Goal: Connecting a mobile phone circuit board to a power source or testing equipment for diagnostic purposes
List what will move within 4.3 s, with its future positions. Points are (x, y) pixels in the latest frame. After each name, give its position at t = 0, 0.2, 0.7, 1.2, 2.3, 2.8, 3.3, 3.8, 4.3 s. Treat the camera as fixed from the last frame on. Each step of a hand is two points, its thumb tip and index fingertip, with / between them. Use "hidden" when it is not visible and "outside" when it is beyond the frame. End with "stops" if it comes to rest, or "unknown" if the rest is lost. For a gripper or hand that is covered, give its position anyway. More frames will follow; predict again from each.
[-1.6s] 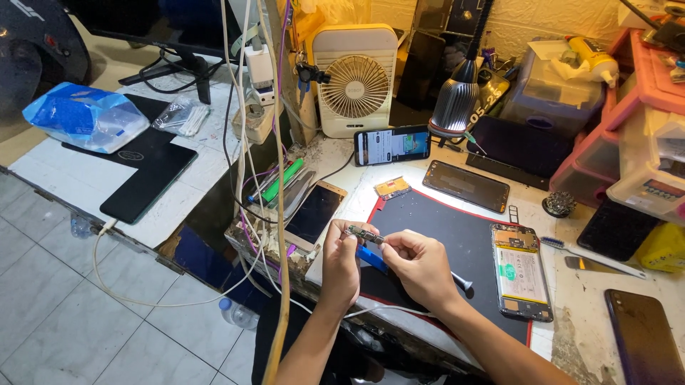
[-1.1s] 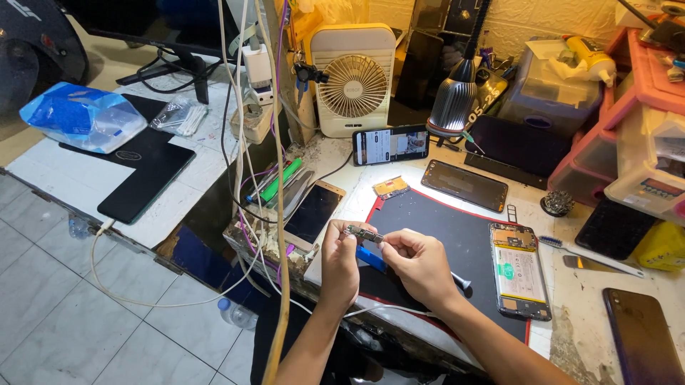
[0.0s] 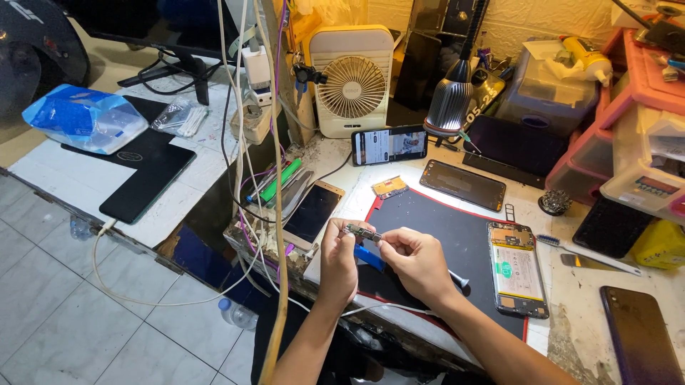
small green circuit board: (363, 232) (363, 233) (363, 233) (364, 233) (368, 228) (365, 227) (362, 233) (372, 224) (376, 217)
left hand: (357, 232)/(361, 228) (357, 232)/(359, 228) (356, 231)/(357, 228) (356, 234)/(360, 231) (355, 230)/(358, 231) (354, 227)/(357, 227) (355, 228)/(353, 229) (359, 226)/(363, 227) (326, 208)/(332, 195)
right hand: (381, 244)/(377, 243) (380, 243)/(376, 243) (380, 244)/(376, 245) (380, 243)/(375, 241) (384, 242)/(379, 241) (385, 242)/(378, 243) (380, 245)/(377, 247) (390, 237)/(386, 237) (394, 232)/(391, 237)

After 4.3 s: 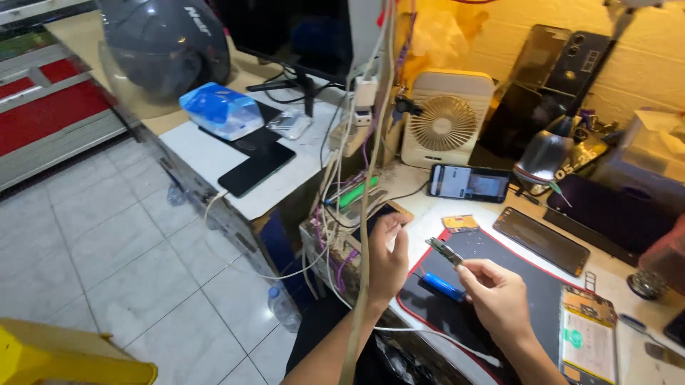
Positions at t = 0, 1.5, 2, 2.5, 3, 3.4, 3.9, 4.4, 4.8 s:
small green circuit board: (444, 251) (460, 252) (459, 255) (450, 244) (418, 218) (425, 231) (446, 268) (441, 272) (436, 273)
blue cylindrical battery with wires: (442, 287) (442, 287) (442, 287) (442, 287) (442, 287) (450, 280) (461, 315) (469, 320) (469, 320)
left hand: (402, 230)/(408, 220) (419, 244)/(415, 241) (447, 257)/(460, 226) (447, 250)/(455, 240) (422, 231)/(418, 216) (422, 238)/(427, 226) (442, 274)/(445, 264) (384, 228)/(389, 227) (310, 271)/(311, 274)
right hand: (460, 270)/(456, 275) (471, 269)/(467, 270) (472, 270)/(467, 268) (475, 275)/(468, 270) (487, 274)/(490, 301) (461, 289)/(470, 291) (476, 319)/(486, 319) (479, 279)/(475, 274) (454, 277)/(449, 267)

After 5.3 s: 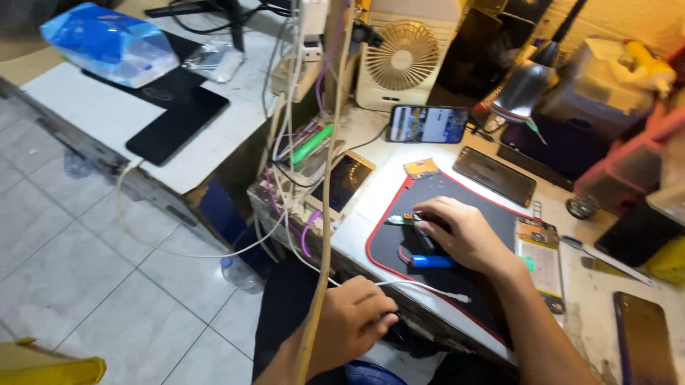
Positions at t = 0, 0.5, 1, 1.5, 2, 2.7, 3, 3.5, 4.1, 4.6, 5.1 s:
small green circuit board: (404, 220) (411, 218) (418, 219) (415, 223) (417, 224) (418, 225) (416, 230) (415, 233) (413, 233) (421, 217) (415, 215)
white USB charging cable: (405, 282) (436, 288) (377, 229) (380, 228) (381, 229) (382, 229) (381, 234) (382, 236) (379, 235) (386, 221) (380, 218)
left hand: (395, 315)/(393, 312) (408, 275)/(413, 294) (387, 227)/(384, 224) (387, 227)/(385, 226) (388, 229)/(387, 231) (386, 228)/(372, 248) (385, 231)/(372, 248) (386, 233)/(371, 250) (386, 230)/(370, 249) (392, 221)/(384, 229) (387, 220)/(385, 221)
right hand: (418, 225)/(415, 215) (417, 226)/(415, 217) (420, 228)/(418, 214) (419, 231)/(417, 218) (423, 230)/(420, 219) (424, 231)/(419, 220) (424, 236)/(420, 225) (422, 239)/(418, 229) (418, 239)/(416, 229) (457, 209)/(454, 206) (441, 236)/(439, 228)

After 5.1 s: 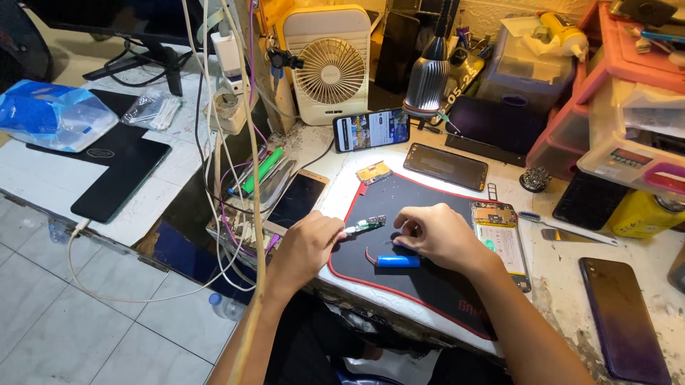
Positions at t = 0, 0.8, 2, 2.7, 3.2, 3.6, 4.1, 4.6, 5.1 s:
small green circuit board: (370, 224) (376, 234) stops
white USB charging cable: (349, 230) (352, 238) (354, 240) (355, 241) (355, 240) (357, 240) (274, 273) stops
left hand: (344, 233)/(344, 234) (345, 237)/(346, 239) (343, 241)/(342, 248) (342, 242)/(345, 249) (339, 243)/(344, 249) (341, 242)/(353, 243) stops

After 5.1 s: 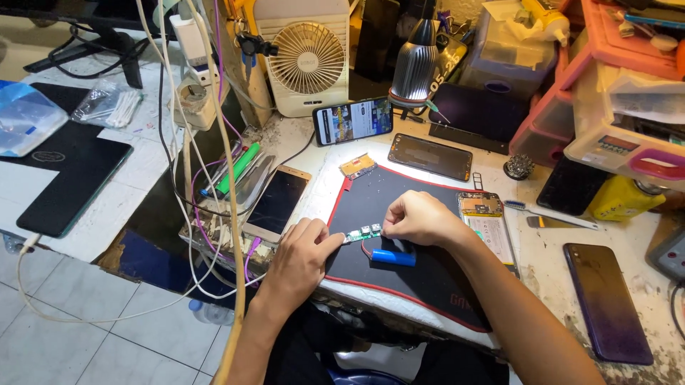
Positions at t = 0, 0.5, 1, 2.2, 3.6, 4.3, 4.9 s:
white USB charging cable: (257, 280) (259, 279) (277, 269) (300, 258) (255, 283) stops
left hand: (326, 245)/(341, 245) (331, 245)/(342, 242) (346, 246)/(351, 259) (362, 254)/(371, 243) (358, 232)/(368, 219) stops

